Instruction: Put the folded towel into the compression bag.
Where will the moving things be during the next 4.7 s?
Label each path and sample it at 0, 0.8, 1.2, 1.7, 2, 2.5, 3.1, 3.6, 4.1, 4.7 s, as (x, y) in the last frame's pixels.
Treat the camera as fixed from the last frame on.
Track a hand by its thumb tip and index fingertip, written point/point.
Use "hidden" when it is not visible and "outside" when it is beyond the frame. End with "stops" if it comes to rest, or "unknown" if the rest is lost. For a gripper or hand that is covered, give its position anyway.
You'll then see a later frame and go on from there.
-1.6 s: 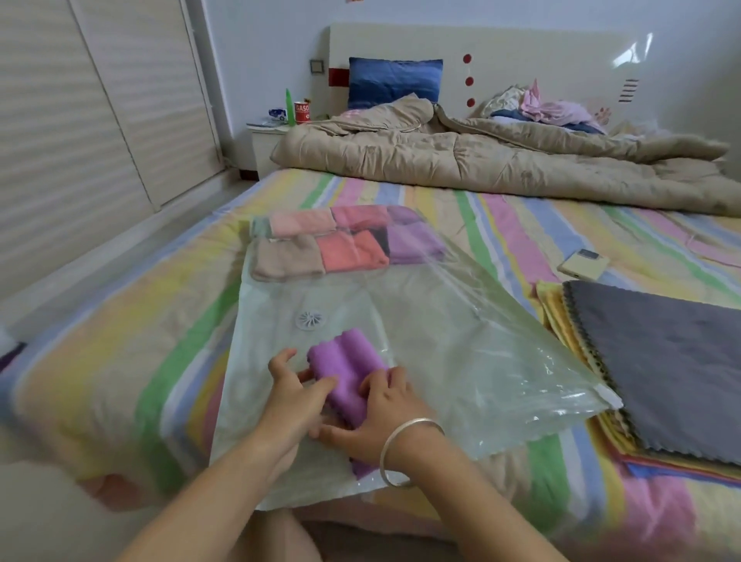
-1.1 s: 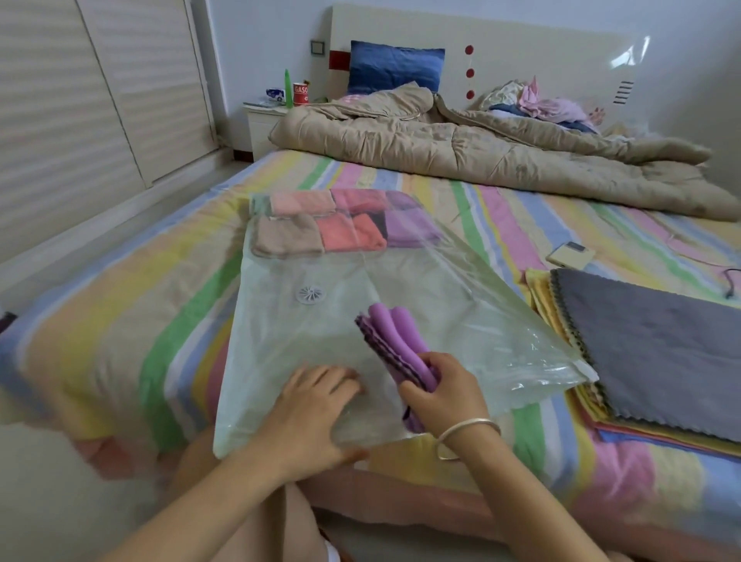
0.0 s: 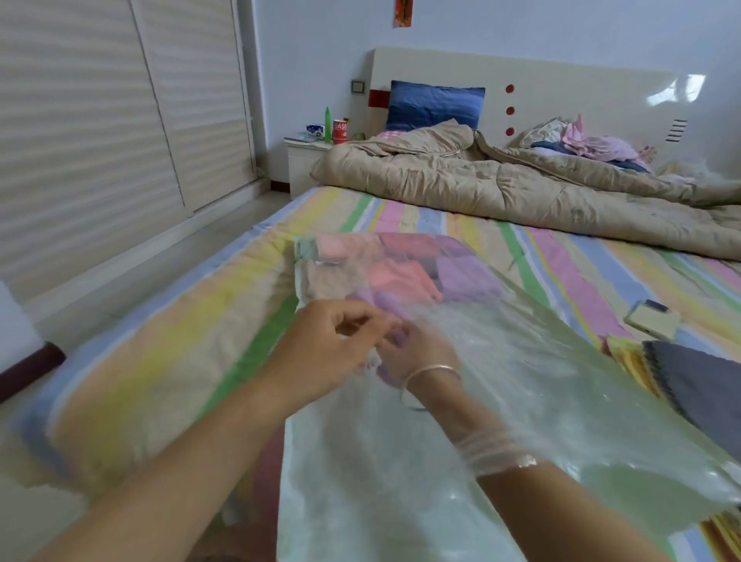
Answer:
purple towel with gray backing: (380, 315) (335, 284) (319, 272) (315, 276) (315, 276) (315, 276) (315, 276) hidden hidden hidden
yellow and gray towel: (704, 392) (704, 392) (704, 392) (704, 392) (704, 392) outside outside outside outside outside
clear plastic compression bag: (434, 388) (404, 336) (410, 335) (424, 365) (398, 373) (466, 341) stops
left hand: (397, 315)/(402, 329) (299, 319)/(283, 337) (291, 327)/(282, 337) (459, 328)/(465, 312) (632, 450)/(626, 448) outside (735, 440)/(727, 449) (680, 362)/(678, 382) (648, 337)/(630, 349) outside

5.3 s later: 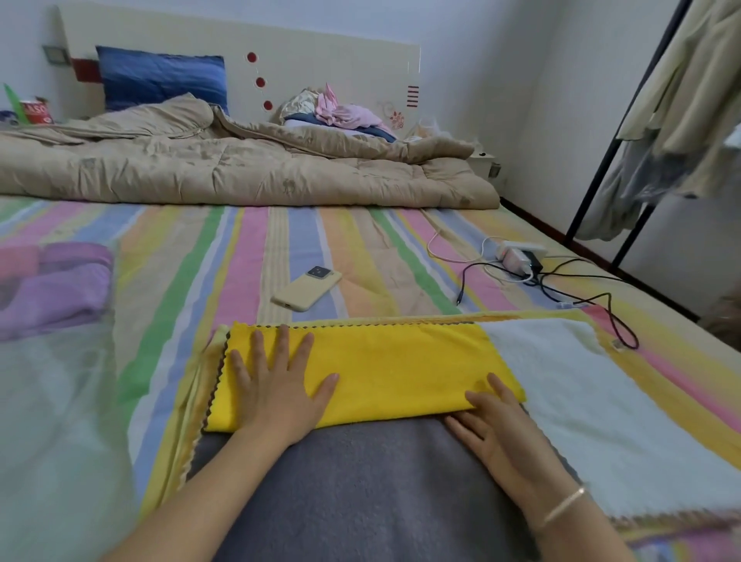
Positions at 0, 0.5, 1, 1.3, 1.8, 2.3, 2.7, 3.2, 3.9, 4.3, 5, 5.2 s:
yellow and gray towel: (365, 373) (309, 359) (281, 369) (277, 370) (301, 369) (274, 369) (233, 351) (225, 368) (32, 403) outside outside outside
left hand: (337, 370)/(307, 328) (264, 340)/(294, 351) (258, 357)/(247, 336) (248, 358)/(235, 337) (256, 347)/(254, 289) (307, 341)/(318, 326) (253, 310)/(255, 327) (259, 342)/(222, 335) (99, 364)/(137, 378) outside outside outside
right hand: (463, 397)/(485, 369) (279, 437)/(281, 395) (312, 376)/(298, 348) (298, 378)/(318, 332) (349, 354)/(376, 344) (302, 378)/(314, 333) (224, 399)/(236, 362) (261, 353)/(279, 336) (129, 396)/(142, 374) outside outside outside

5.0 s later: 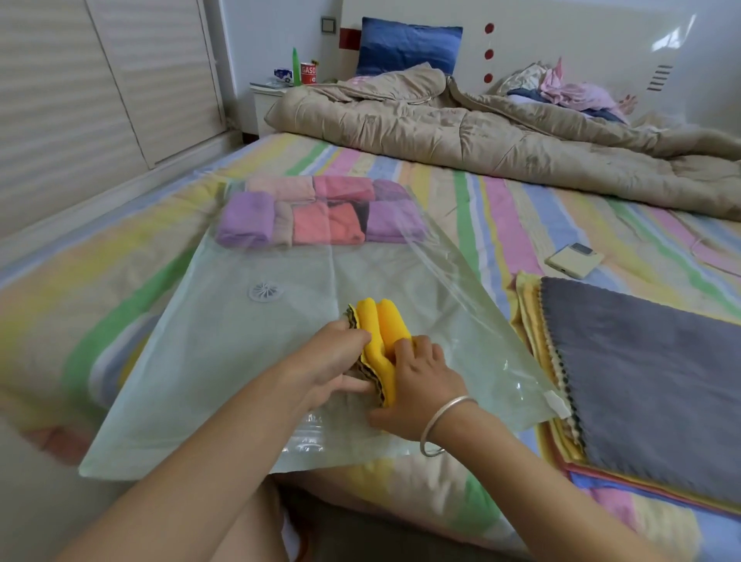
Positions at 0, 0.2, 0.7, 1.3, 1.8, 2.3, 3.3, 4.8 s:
yellow and gray towel: (380, 345) (392, 351) (405, 334) (349, 294) (307, 202) (296, 215) stops
yellow and gray towel: (654, 377) (654, 377) (654, 377) (654, 377) (654, 377) (654, 377) (654, 377) (683, 387)
clear plastic compression bag: (318, 313) (318, 313) (324, 311) (346, 306) (358, 302) (363, 296) (330, 320) (418, 278)
left hand: (369, 340)/(384, 336) (378, 362)/(373, 342) (318, 396)/(320, 400) (319, 300)/(321, 300) (213, 216)/(228, 230) (222, 223)/(229, 223) (319, 240)/(337, 221) (590, 349)/(563, 363)
right hand: (366, 410)/(390, 355) (389, 391)/(405, 362) (438, 374)/(410, 349) (346, 305)/(350, 312) (293, 211)/(307, 199) (281, 217)/(296, 209) (295, 316)/(310, 288) (718, 407)/(722, 410)

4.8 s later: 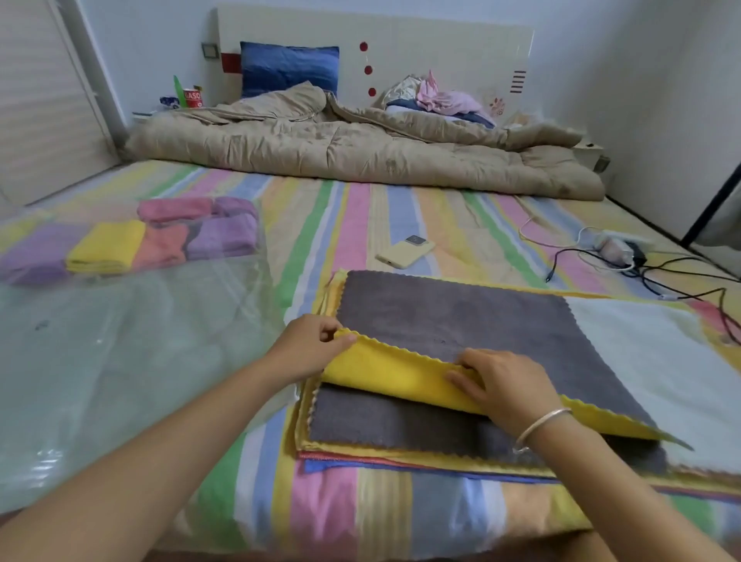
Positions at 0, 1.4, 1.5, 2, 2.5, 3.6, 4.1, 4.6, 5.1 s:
yellow and gray towel: (475, 353) (473, 288) (476, 289) (477, 301) (461, 300) (390, 287) (401, 293) (397, 286) (358, 273)
left hand: (353, 332)/(326, 350) (381, 273)/(382, 252) (415, 296)/(417, 269) (436, 311)/(422, 280) (391, 312)/(380, 283) (359, 283)/(358, 287) (406, 303)/(402, 277) (405, 305)/(410, 287) (362, 278)/(356, 274)
right hand: (444, 367)/(458, 369) (462, 299)/(461, 277) (462, 324)/(452, 302) (538, 349)/(544, 342) (526, 329)/(563, 322) (413, 294)/(417, 275) (424, 302)/(438, 277) (406, 307)/(424, 283) (360, 323)/(356, 314)

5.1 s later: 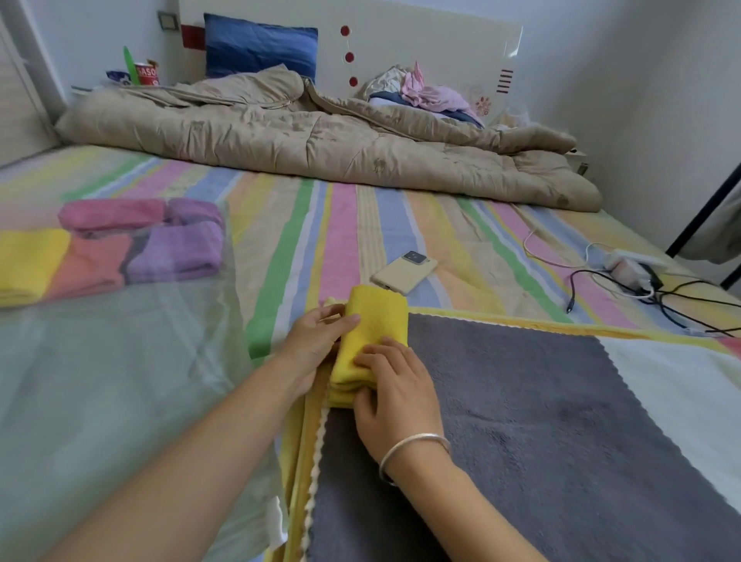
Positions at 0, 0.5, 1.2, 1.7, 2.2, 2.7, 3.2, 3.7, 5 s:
yellow and gray towel: (370, 342) (368, 358) (127, 467) outside outside outside outside outside (85, 234)
clear plastic compression bag: (110, 353) (110, 353) (110, 353) (110, 353) (110, 353) (110, 353) (110, 353) (34, 397) (156, 354)
left hand: (359, 318)/(350, 310) (362, 339)/(340, 320) (113, 407)/(129, 413) outside outside/(42, 477) outside/(40, 468) outside/(9, 481) outside outside
right hand: (363, 389)/(355, 370) (374, 327)/(386, 341) (118, 399)/(147, 425) outside outside/(33, 467) outside/(40, 508) outside/(70, 527) outside/(63, 544) (74, 248)/(111, 236)

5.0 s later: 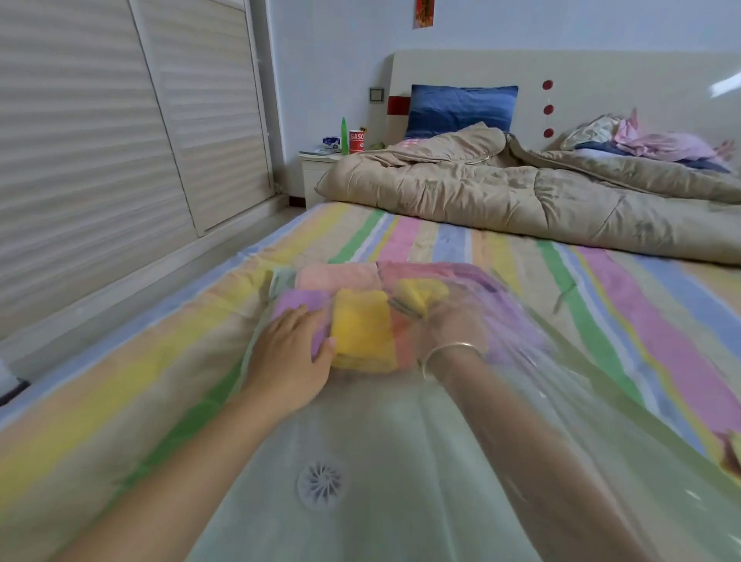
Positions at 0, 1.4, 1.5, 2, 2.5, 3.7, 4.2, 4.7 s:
yellow and gray towel: (424, 304) (409, 318) (409, 318) (409, 318) (409, 318) (409, 318) hidden hidden
clear plastic compression bag: (423, 423) (421, 452) (424, 481) (315, 382) stops
left hand: (332, 331)/(321, 307) (508, 408)/(505, 387) (659, 494)/(668, 483) outside outside outside outside outside
right hand: (420, 318)/(439, 305) (471, 491)/(481, 448) unknown

